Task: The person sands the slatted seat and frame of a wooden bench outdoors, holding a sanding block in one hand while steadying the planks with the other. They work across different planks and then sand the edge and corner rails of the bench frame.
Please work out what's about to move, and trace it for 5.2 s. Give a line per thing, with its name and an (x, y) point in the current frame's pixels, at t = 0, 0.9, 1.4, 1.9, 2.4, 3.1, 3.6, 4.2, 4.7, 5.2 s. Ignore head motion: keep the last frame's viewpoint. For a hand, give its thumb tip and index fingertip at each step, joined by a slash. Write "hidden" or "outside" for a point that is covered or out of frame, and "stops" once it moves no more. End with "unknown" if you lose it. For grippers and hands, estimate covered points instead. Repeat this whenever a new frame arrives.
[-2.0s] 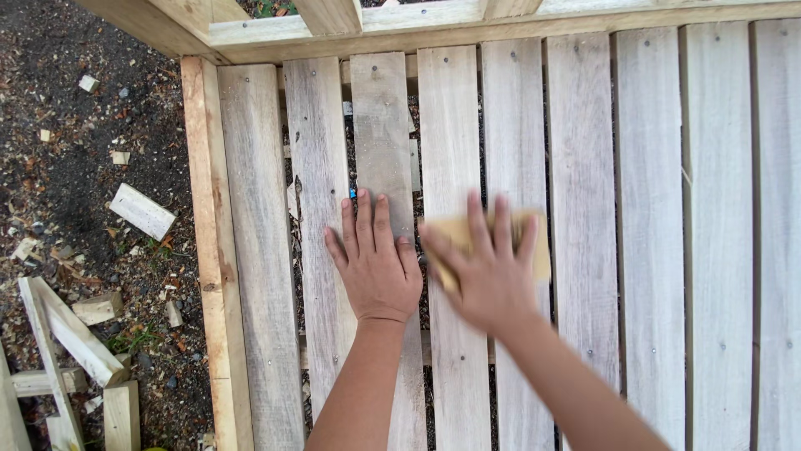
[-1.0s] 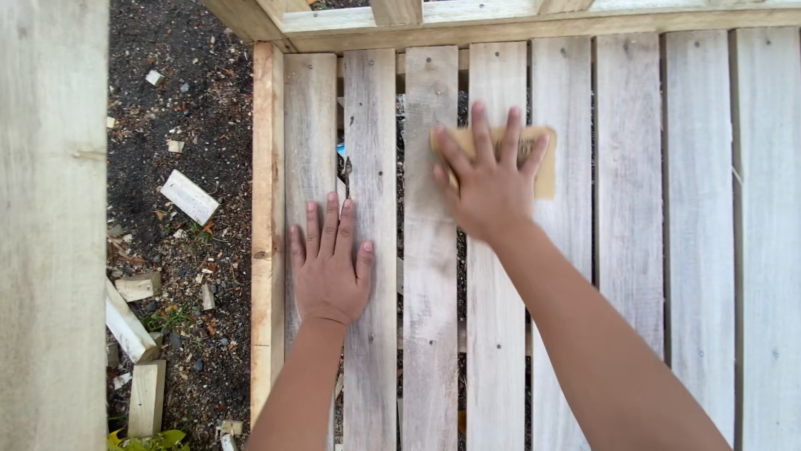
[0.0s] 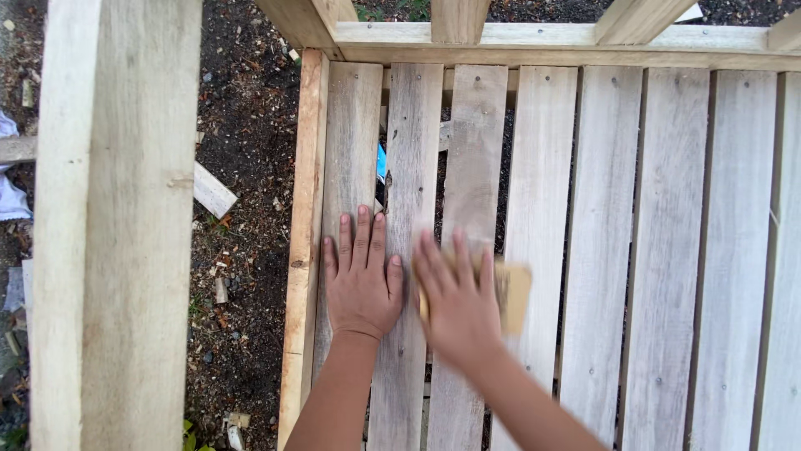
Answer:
tan sandpaper sheet: (478, 296) (480, 302) (493, 268) (493, 175) (491, 241) (495, 279) (493, 293) (493, 217) (496, 164) (490, 304)
right hand: (411, 293)/(411, 238) (418, 308)/(407, 266) (426, 260)/(432, 214) (432, 170)/(443, 127) (422, 221)/(438, 174) (431, 268)/(434, 225) (429, 279)/(436, 242) (432, 208)/(440, 176) (433, 152)/(445, 120) (432, 308)/(433, 261)

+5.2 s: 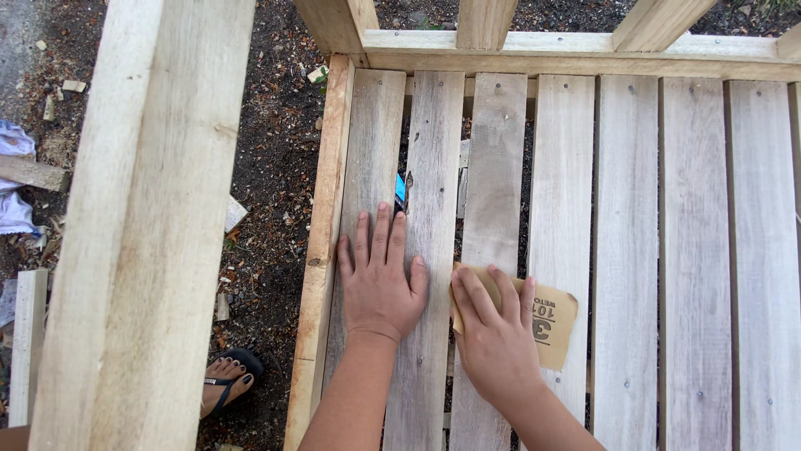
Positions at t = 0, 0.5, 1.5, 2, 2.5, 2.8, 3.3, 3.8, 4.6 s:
tan sandpaper sheet: (516, 317) (521, 183) (520, 281) (508, 138) (497, 207) (500, 149) (497, 163) (492, 238) (487, 244)
right hand: (453, 321)/(454, 271) (461, 196)/(465, 151) (476, 312)/(463, 267) (461, 153)/(475, 111) (447, 228)/(458, 178) (452, 166)/(460, 127) (450, 176)/(480, 127) (458, 269)/(473, 216) (455, 271)/(466, 218)

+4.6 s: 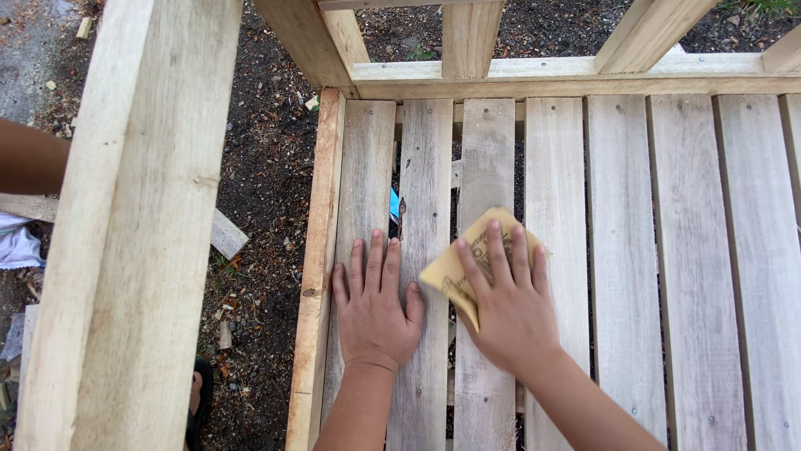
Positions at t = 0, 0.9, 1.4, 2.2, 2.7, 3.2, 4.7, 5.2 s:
tan sandpaper sheet: (483, 266) (480, 212) (471, 255) (506, 277) (512, 172) (517, 214) (515, 186) (524, 249)
right hand: (452, 293)/(460, 239) (440, 233)/(448, 185) (453, 283)/(448, 233) (490, 305)/(483, 246) (456, 176)/(465, 129) (448, 223)/(456, 177) (449, 168)/(459, 138) (453, 241)/(460, 203)

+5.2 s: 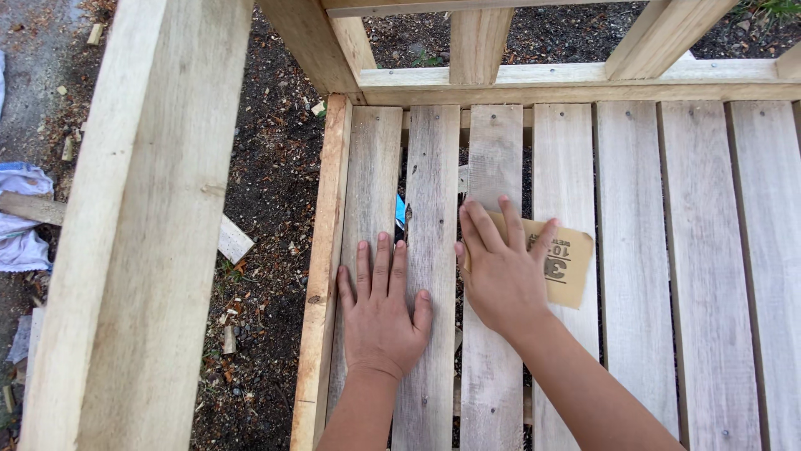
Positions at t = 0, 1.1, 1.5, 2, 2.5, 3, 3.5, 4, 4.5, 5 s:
tan sandpaper sheet: (531, 257) (520, 173) (527, 256) (529, 231) (531, 180) (519, 203) (526, 234) (523, 180) (525, 165) (526, 187)
right hand: (458, 248)/(466, 210) (456, 155)/(468, 123) (459, 239)/(462, 199) (460, 219)/(466, 186) (464, 166)/(467, 145) (459, 199)/(463, 182) (464, 241)/(463, 211) (461, 179)/(462, 158) (461, 167)/(465, 152) (457, 183)/(461, 159)

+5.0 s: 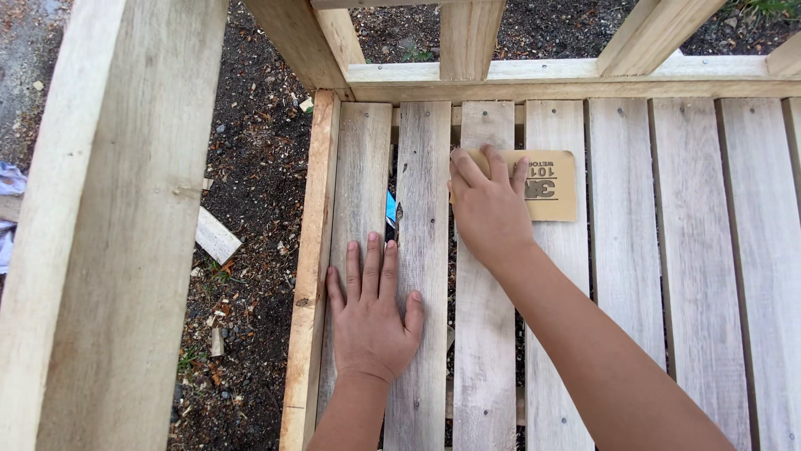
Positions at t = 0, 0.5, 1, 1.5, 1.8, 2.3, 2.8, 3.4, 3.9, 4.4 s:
tan sandpaper sheet: (516, 185) (550, 242) (569, 205) (566, 161) (515, 287) (501, 246) (506, 187) (500, 222) (504, 270) (505, 246)
right hand: (447, 181)/(450, 157) (483, 260)/(487, 214) (503, 209)/(516, 168) (496, 160)/(510, 119) (451, 319)/(437, 273) (441, 278)/(429, 229) (449, 190)/(448, 166) (434, 239)/(446, 200) (433, 280)/(449, 238) (440, 269)/(452, 226)

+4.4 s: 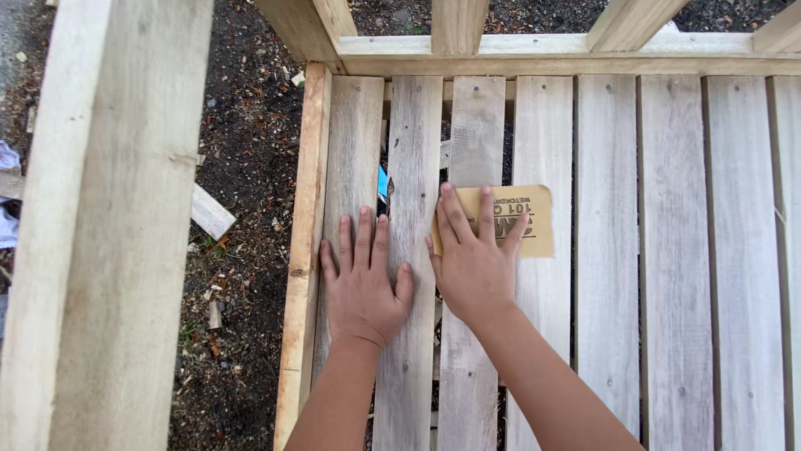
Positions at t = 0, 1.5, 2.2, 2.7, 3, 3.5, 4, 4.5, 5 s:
tan sandpaper sheet: (494, 222) (496, 216) (498, 217) (497, 173) (500, 260) (498, 246) (496, 223) (503, 272) (500, 148)
right hand: (431, 244)/(444, 202) (430, 220)/(443, 181) (430, 222)/(443, 181) (430, 175)/(451, 144) (427, 269)/(447, 225) (421, 251)/(444, 209) (427, 218)/(444, 175) (439, 286)/(445, 238) (445, 151)/(453, 112)

